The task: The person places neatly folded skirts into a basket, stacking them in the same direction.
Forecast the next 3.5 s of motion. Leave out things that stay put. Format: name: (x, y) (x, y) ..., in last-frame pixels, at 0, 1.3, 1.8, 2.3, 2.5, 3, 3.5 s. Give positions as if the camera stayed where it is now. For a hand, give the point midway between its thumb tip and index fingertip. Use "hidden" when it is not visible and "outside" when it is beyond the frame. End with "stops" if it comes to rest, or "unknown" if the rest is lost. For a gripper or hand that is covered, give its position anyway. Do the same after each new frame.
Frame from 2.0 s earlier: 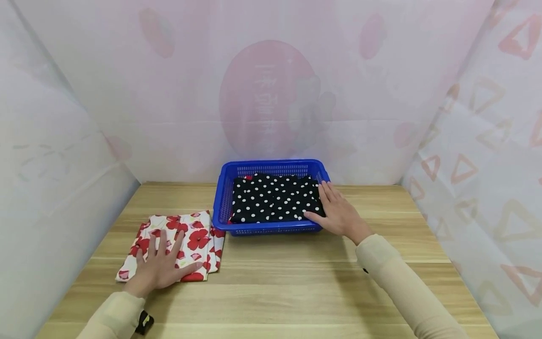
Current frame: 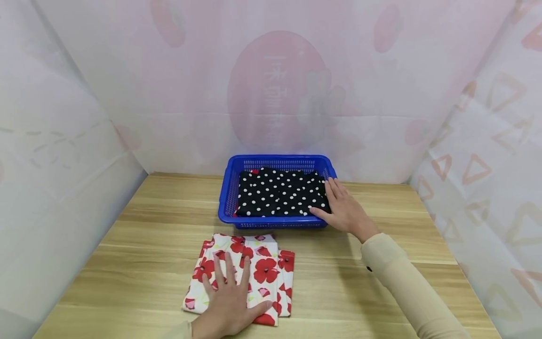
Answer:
folded white skirt with red flowers: (241, 278) (256, 276) (256, 276) (262, 280) (262, 280) (267, 284) (276, 269)
left hand: (254, 277) (212, 256) (213, 262) (226, 267) (227, 265) (225, 272) (230, 254)
right hand: (311, 195) (319, 228) (302, 259) (296, 277) (295, 280) (302, 276) (316, 259)

